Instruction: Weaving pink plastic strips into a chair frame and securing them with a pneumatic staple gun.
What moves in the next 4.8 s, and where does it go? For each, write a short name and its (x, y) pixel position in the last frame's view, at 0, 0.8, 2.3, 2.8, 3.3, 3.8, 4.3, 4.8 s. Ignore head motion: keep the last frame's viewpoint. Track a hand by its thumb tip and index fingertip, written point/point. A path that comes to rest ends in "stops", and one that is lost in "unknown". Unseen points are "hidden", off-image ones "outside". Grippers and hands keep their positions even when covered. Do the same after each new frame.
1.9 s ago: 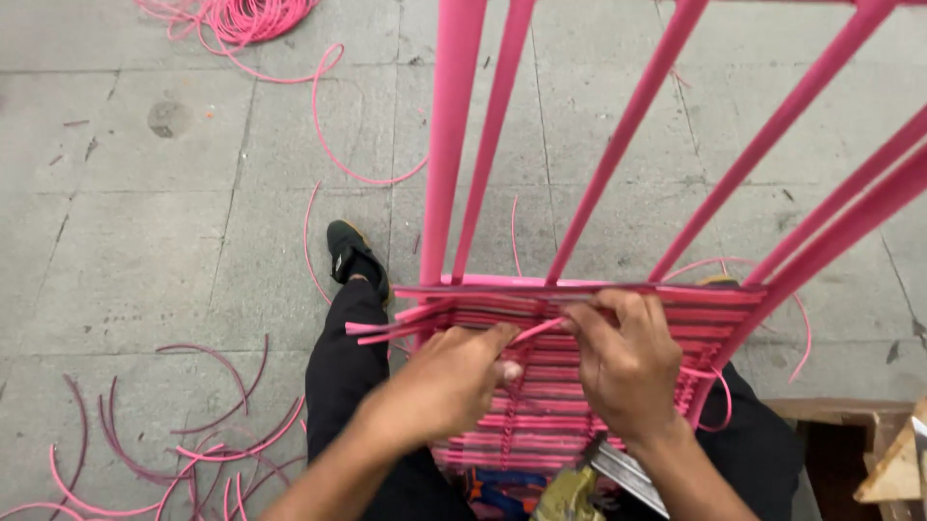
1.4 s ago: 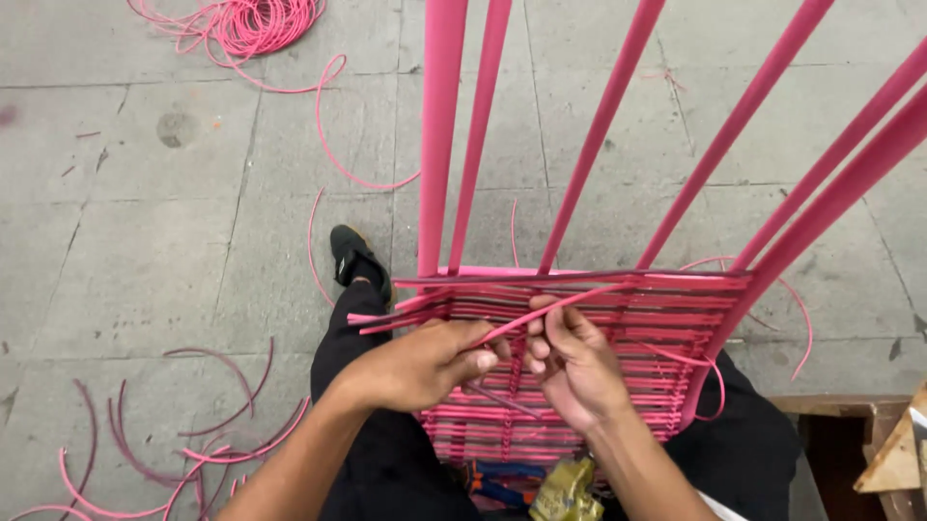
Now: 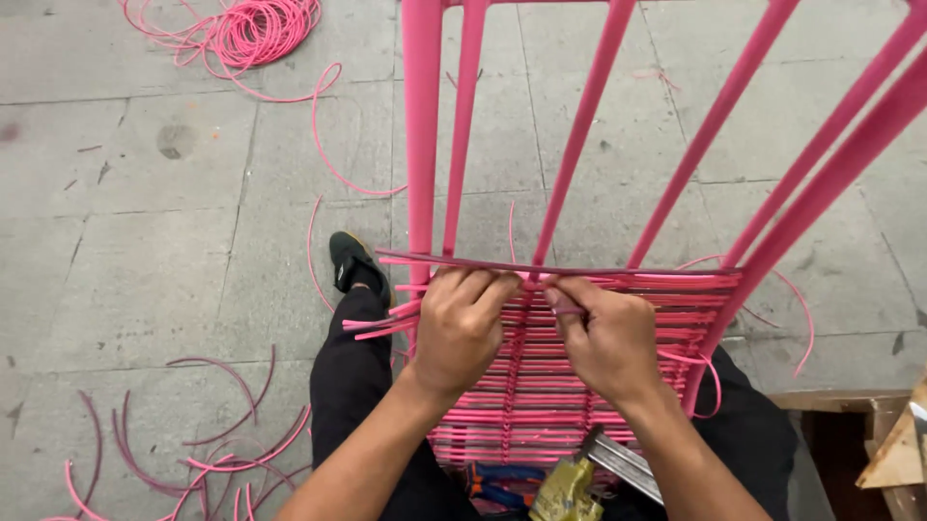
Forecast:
blue and orange cutting pliers: (500, 483) (500, 483) (477, 492) (574, 426) (649, 332) (656, 371) (628, 315) (594, 304)
pink plastic weaving strip: (527, 284) (532, 276) (481, 307) (495, 292) (524, 322) (511, 326) (511, 326) (521, 330)
dark purple plastic strip: (565, 307) (566, 315) hidden (511, 383) hidden hidden hidden hidden
left hand: (502, 291)/(515, 273) (502, 289)/(518, 267) (473, 344)/(505, 367) (477, 278)/(513, 306) (520, 326)/(539, 359) (517, 322)/(538, 335) (524, 324)/(529, 330) (537, 333)/(533, 325)
right hand: (547, 291)/(547, 280) (547, 281)/(548, 270) (499, 490)/(490, 466) (578, 456)/(553, 409) (671, 370)/(649, 308) (666, 454)/(668, 393) (686, 323)/(642, 282) (638, 307)/(621, 265)

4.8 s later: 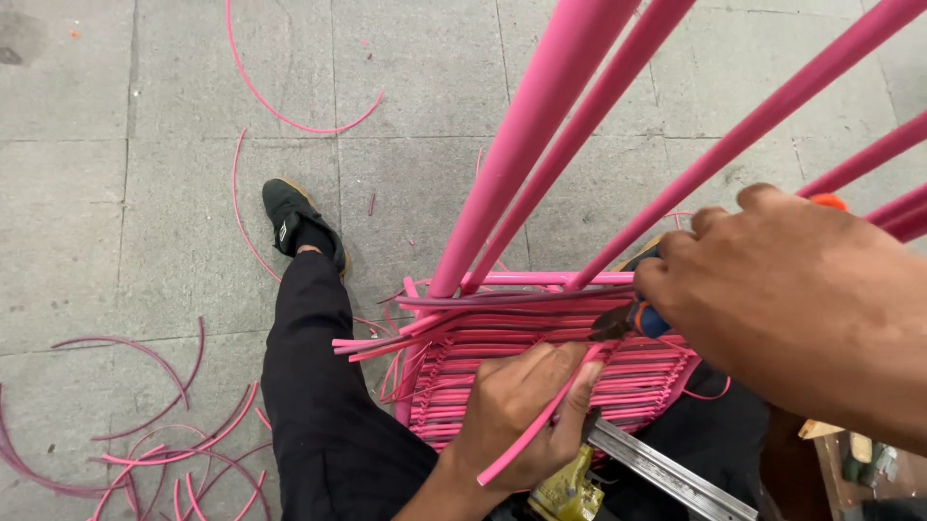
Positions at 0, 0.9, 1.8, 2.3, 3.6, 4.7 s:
blue and orange cutting pliers: (646, 318) (657, 320) (648, 310) (652, 311) (742, 346) (542, 513)
pink plastic weaving strip: (582, 368) (582, 364) (589, 364) (583, 363) (557, 336) (608, 321)
left hand: (596, 366)/(589, 354) (591, 367)/(589, 353) (596, 373)/(589, 349) (591, 367)/(585, 341) (559, 343)/(566, 325) (640, 482)/(625, 412)
right hand: (731, 343)/(705, 284) (704, 343)/(708, 296) (706, 294)/(705, 276) (717, 301)/(720, 274) (701, 331)/(705, 366) (545, 450)/(521, 438)

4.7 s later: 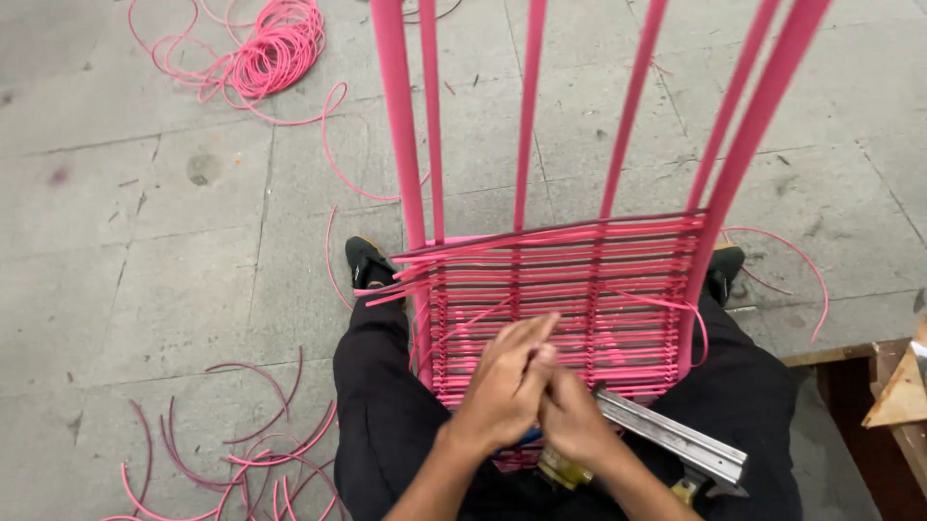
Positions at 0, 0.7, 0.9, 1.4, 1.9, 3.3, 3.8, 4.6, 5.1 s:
yellow pneumatic staple gun: (637, 440) (637, 440) (637, 440) (637, 440) (637, 440) (637, 440) (584, 442) (557, 320) (534, 317)
blue and orange cutting pliers: (530, 436) (506, 427) stops
pink plastic weaving strip: (514, 243) (506, 234) (507, 237) (506, 228) (508, 224) (507, 236) (511, 230) (503, 229) (497, 230)
left hand: (549, 349)/(551, 316) (484, 245)/(488, 221) (480, 256)/(496, 234) (473, 241)/(491, 224) (474, 245)/(492, 224) (491, 238)/(494, 238) (493, 237)/(500, 234) (491, 238)/(488, 241) (489, 237)/(483, 240)
right hand: (528, 382)/(511, 377) (506, 256)/(494, 258) (502, 250)/(490, 254) (529, 227)/(537, 223) (525, 237)/(522, 222) (551, 282)/(546, 264) (580, 494)/(599, 402) (509, 363)/(515, 373) (492, 349)/(503, 341)

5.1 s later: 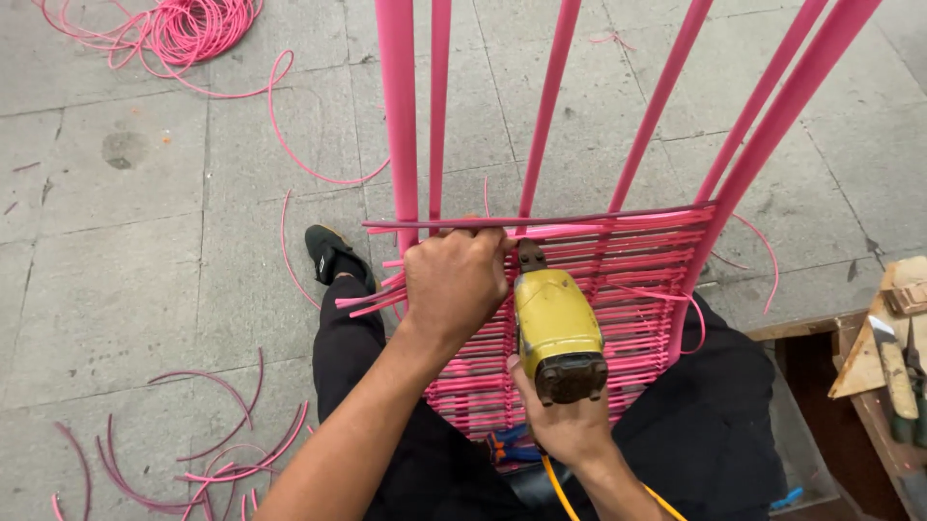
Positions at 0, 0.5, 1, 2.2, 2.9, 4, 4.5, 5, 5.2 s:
yellow pneumatic staple gun: (556, 327) (550, 326) (552, 325) outside stops
pink plastic weaving strip: (519, 234) (520, 235) (519, 232) (525, 229) (532, 232) (543, 236) stops
left hand: (504, 240)/(497, 244) (506, 240)/(497, 245) (510, 238)/(495, 243) (506, 249)/(491, 246) (502, 267)/(482, 255) (509, 260)/(522, 227) (516, 272)/(533, 236) (520, 244)/(522, 232) (520, 248)/(522, 234)
right hand: (510, 363)/(521, 353) (506, 362)/(512, 358) (508, 361)/(510, 354) (566, 290)/(569, 263) (542, 262)/(549, 254) (546, 254)/(549, 246) (545, 254)/(548, 246) (540, 241)/(544, 238) (541, 240)/(545, 239)

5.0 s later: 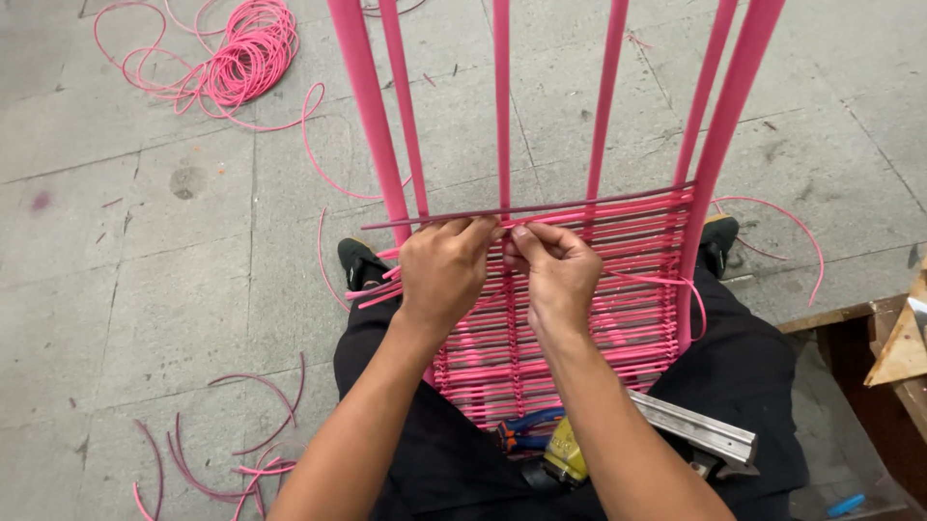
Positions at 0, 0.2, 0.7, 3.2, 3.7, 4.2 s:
right hand: (521, 230)/(525, 228) (522, 229)/(526, 228) (549, 316)/(549, 313) outside outside (871, 452)/(882, 427)

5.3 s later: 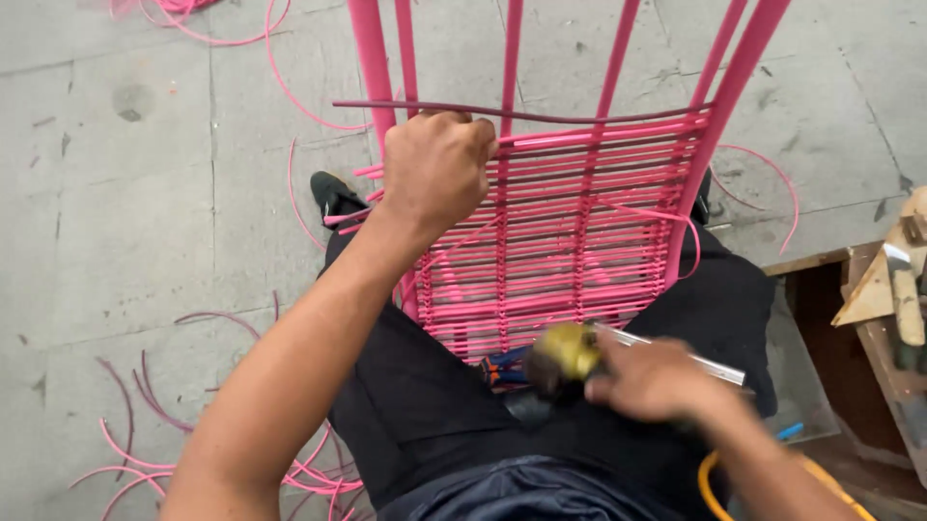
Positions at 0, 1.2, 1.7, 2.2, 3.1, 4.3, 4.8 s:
yellow pneumatic staple gun: (582, 362) (547, 227) (543, 227) (543, 224) (580, 373) (578, 360) (704, 278)
left hand: (491, 141)/(483, 148) (474, 160)/(475, 156) (473, 158)/(475, 156) (476, 154)/(477, 154) (491, 150)/(480, 150) (467, 291)/(468, 300) (555, 415)/(515, 319)
right hand: (592, 392)/(607, 319) (502, 271)/(511, 256) (502, 271)/(508, 256) (502, 272)/(508, 253) (611, 422)/(587, 343) (562, 405)/(571, 335) (675, 330)/(668, 302)

